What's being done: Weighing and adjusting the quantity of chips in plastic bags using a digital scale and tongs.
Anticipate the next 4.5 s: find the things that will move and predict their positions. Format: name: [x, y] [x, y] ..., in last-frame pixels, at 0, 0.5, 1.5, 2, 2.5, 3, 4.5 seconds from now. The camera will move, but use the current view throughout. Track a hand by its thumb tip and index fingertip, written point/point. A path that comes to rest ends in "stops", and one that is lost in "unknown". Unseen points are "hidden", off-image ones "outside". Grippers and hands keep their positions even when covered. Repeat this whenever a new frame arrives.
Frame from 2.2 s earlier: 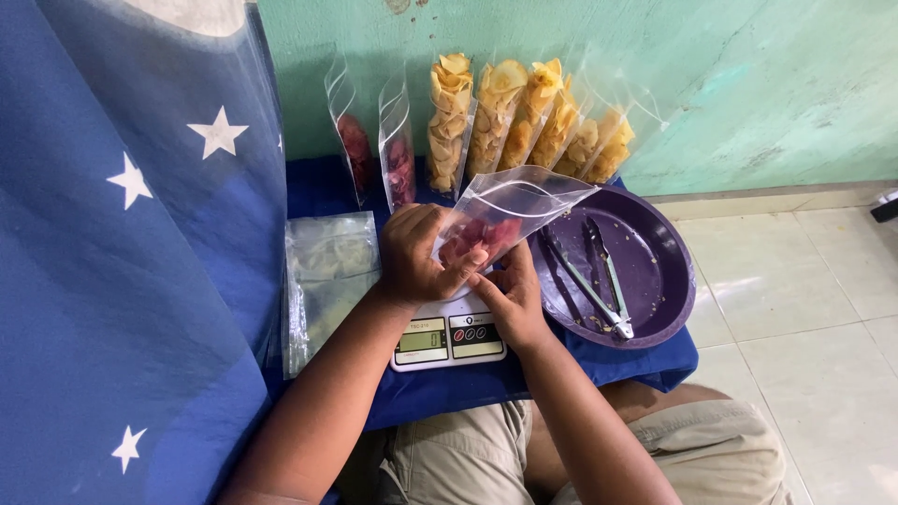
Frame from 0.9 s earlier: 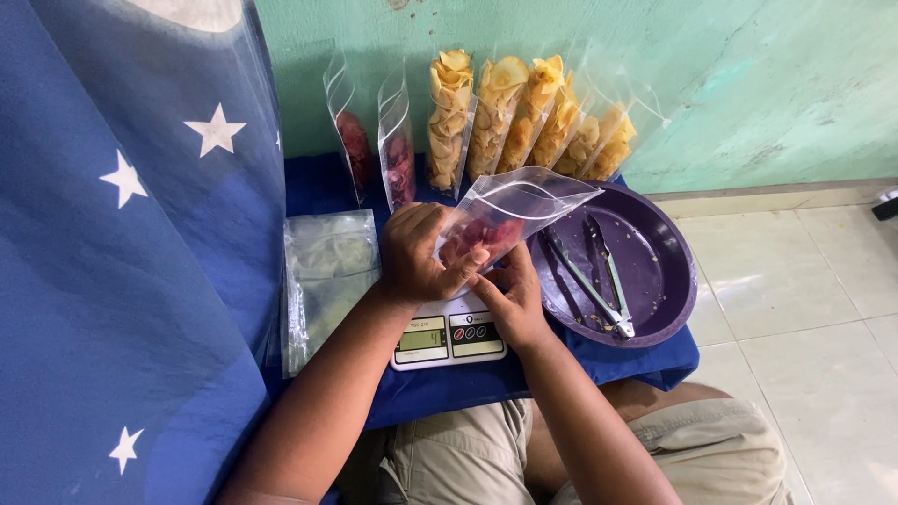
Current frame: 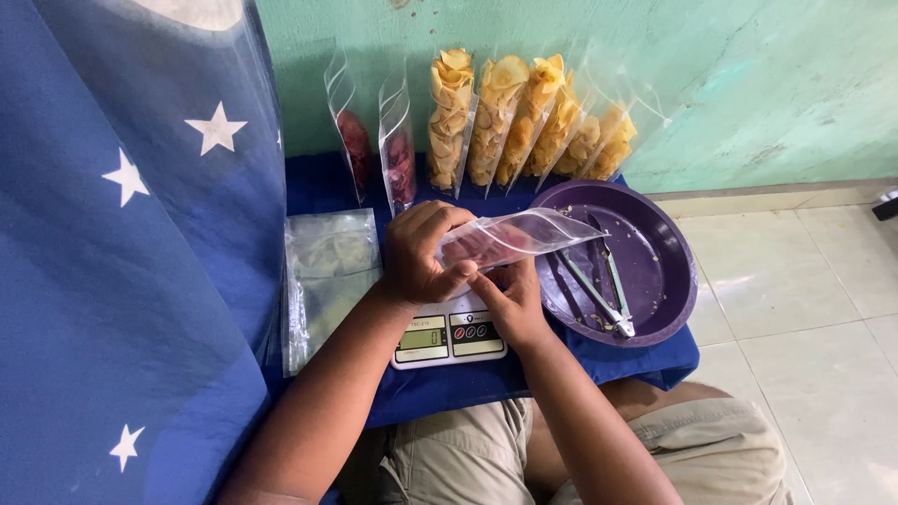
clear bag of purple chips: [502, 241] [496, 256] [497, 266] [497, 267] [501, 266] [501, 263] [499, 246]
left hand: [474, 278]/[475, 224] [423, 234]/[470, 221] [440, 225]/[474, 228] [440, 229]/[476, 228] [438, 239]/[477, 228] [442, 243]/[479, 227] [507, 271]/[483, 214]

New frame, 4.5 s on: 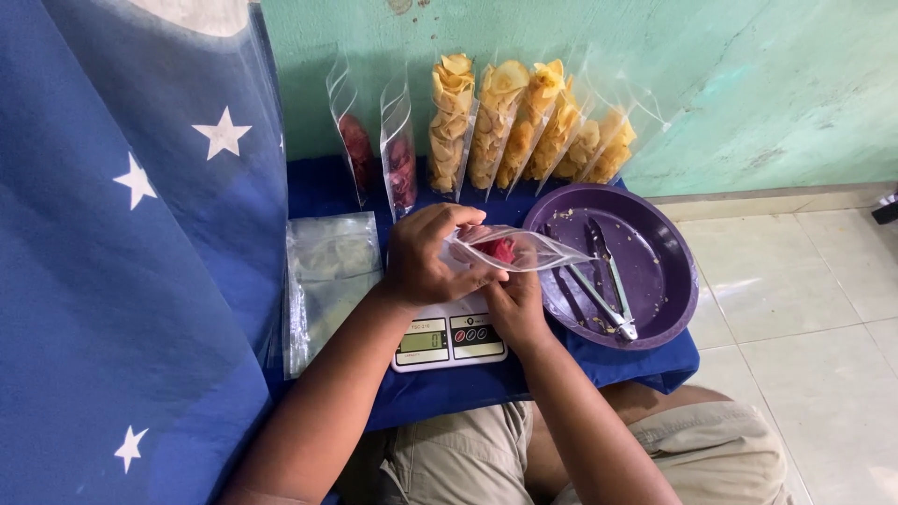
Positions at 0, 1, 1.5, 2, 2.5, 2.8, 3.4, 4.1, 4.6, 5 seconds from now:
clear bag of purple chips: [500, 250] [507, 266] [514, 205] [470, 229] [284, 175] [290, 140] [319, 135] [318, 144] stops
left hand: [508, 274]/[484, 218] [503, 265]/[493, 232] [511, 230]/[490, 187] [462, 248]/[451, 204] [314, 188]/[282, 172] [310, 159]/[291, 141] [315, 172]/[309, 139] [329, 168]/[266, 129] [428, 210]/[409, 172] [464, 263]/[443, 202]
right hand: [480, 267]/[497, 241] [483, 269]/[529, 214] [489, 276]/[512, 237] [481, 274]/[488, 225] [320, 244]/[316, 200] [299, 189]/[306, 166] [298, 179]/[317, 161] [439, 215]/[429, 212] [495, 225]/[498, 156] [494, 236]/[488, 168]

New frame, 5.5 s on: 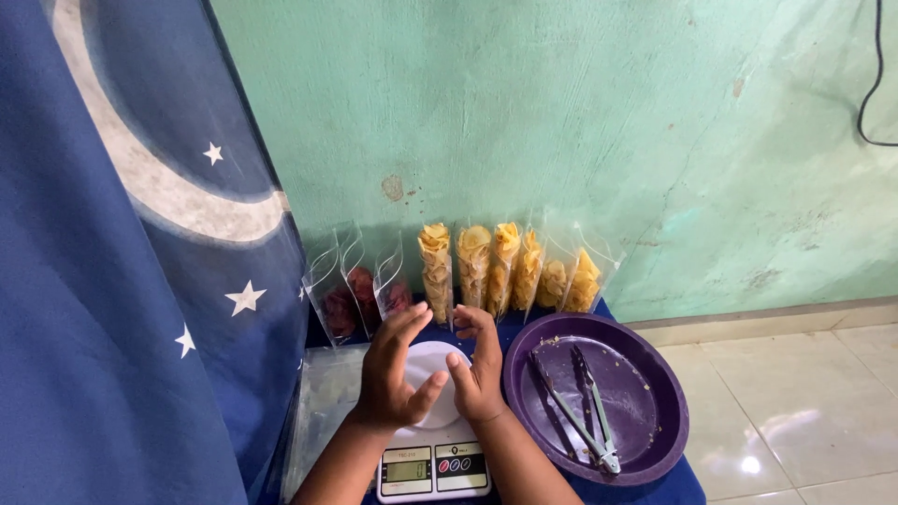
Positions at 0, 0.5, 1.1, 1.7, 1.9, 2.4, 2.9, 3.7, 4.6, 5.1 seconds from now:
clear bag of yellow chips: [436, 272] [436, 272] [436, 272] [434, 269] [433, 273] [436, 289] [419, 299] [415, 296] [404, 296] [399, 297]
left hand: [439, 374]/[426, 317] [435, 360]/[432, 301] [419, 334]/[416, 286] [418, 328]/[412, 283] [422, 325]/[408, 281] [460, 336]/[408, 283] [449, 336]/[401, 287] [440, 330]/[393, 279] [435, 331]/[393, 286] [431, 333]/[391, 289]
right hand: [453, 353]/[458, 311] [447, 331]/[459, 298] [451, 305]/[465, 279] [444, 291]/[447, 286] [443, 291]/[447, 293] [448, 312]/[452, 317] [477, 311]/[483, 304] [476, 297]/[477, 291] [488, 299]/[490, 299] [488, 297]/[490, 297]

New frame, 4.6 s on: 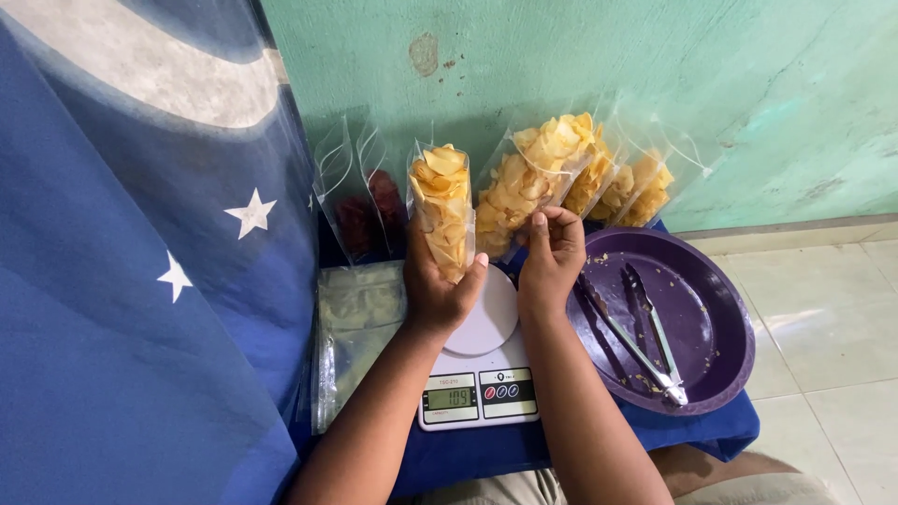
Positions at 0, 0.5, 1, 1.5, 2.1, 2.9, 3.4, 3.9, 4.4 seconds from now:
clear bag of yellow chips: [522, 187] [523, 188] [520, 184] [505, 187] [492, 187] stops
right hand: [543, 214]/[544, 214] [546, 213]/[548, 213] [528, 216]/[530, 215] [515, 220]/[519, 219] [492, 227]/[496, 226] [487, 238]/[492, 231] [481, 250]/[506, 233] [485, 242]/[509, 208] [489, 240]/[504, 208]

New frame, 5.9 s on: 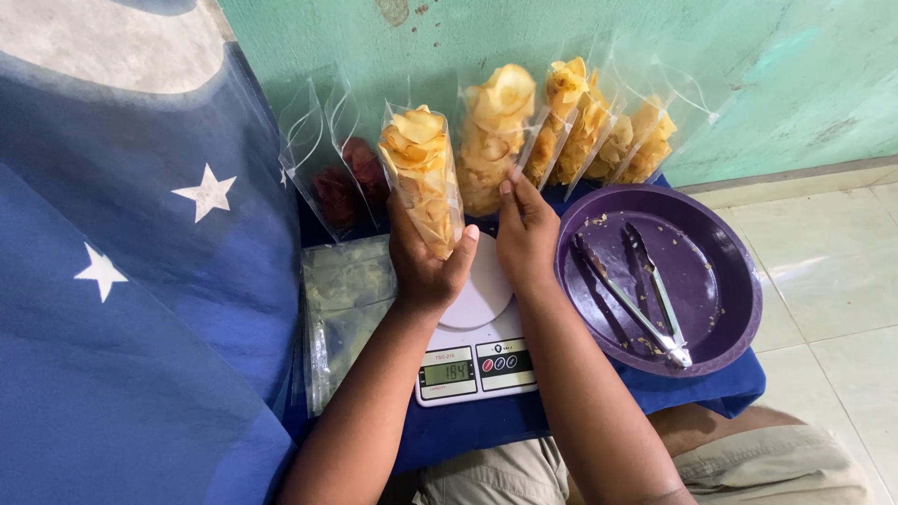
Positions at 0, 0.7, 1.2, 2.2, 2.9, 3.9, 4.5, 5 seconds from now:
clear bag of yellow chips: [422, 180] [416, 179] [422, 184] [415, 180] [413, 182] [409, 189] [399, 185] [403, 186]
clear bag of yellow chips: [494, 140] [511, 142] [514, 141] [504, 140] [505, 141] [521, 139] [503, 139] [493, 135]
left hand: [473, 227]/[415, 175] [469, 227]/[406, 175] [473, 232]/[420, 178] [468, 230]/[412, 178] [463, 234]/[404, 173] [467, 235]/[402, 180] [461, 229]/[395, 177] [464, 229]/[392, 177]
right hand: [506, 183]/[510, 164] [542, 182]/[529, 159] [545, 181]/[529, 161] [534, 179]/[517, 159] [539, 180]/[519, 166] [547, 179]/[531, 160] [532, 177]/[524, 156] [510, 178]/[512, 153]

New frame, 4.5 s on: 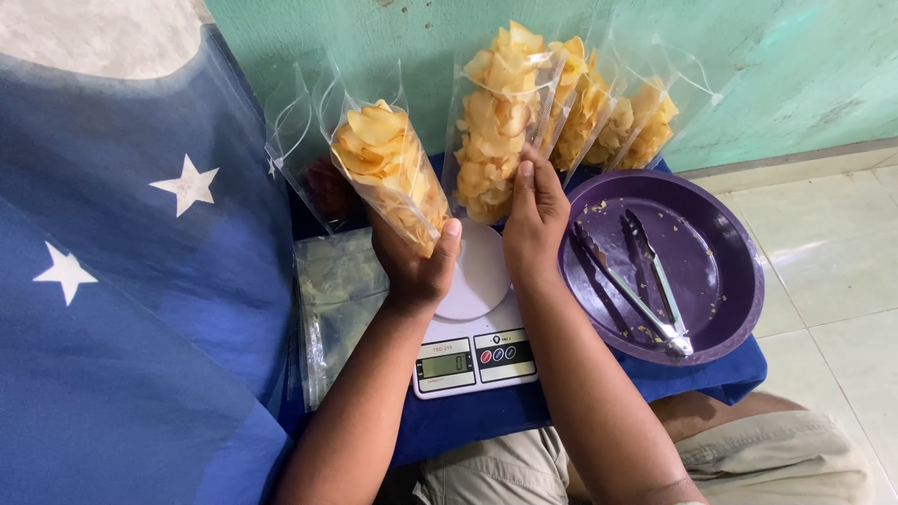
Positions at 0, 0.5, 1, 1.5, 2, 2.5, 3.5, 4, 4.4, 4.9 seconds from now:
clear bag of yellow chips: [391, 175] [395, 175] [396, 176] [398, 176] [402, 176] [402, 177] [405, 175] [422, 174] [429, 180] [490, 181]
clear bag of yellow chips: [498, 125] [488, 121] [476, 127] [473, 135] [459, 138] [480, 132] [485, 129] [482, 134] [482, 134] hidden
left hand: [456, 220]/[387, 166] [460, 219]/[384, 166] [462, 222]/[378, 165] [460, 223]/[377, 165] [460, 223]/[385, 169] [458, 223]/[390, 173] [465, 221]/[393, 174] [479, 233]/[406, 167] [468, 233]/[425, 162] [489, 223]/[487, 150]
right hand: [529, 164]/[521, 143] [506, 166]/[509, 140] [493, 176]/[488, 158] [491, 185]/[490, 181] [478, 193]/[479, 189] [483, 187]/[488, 185] [495, 185]/[497, 184] [498, 188]/[532, 156] [521, 225]/[556, 185] [492, 311]/[532, 220]

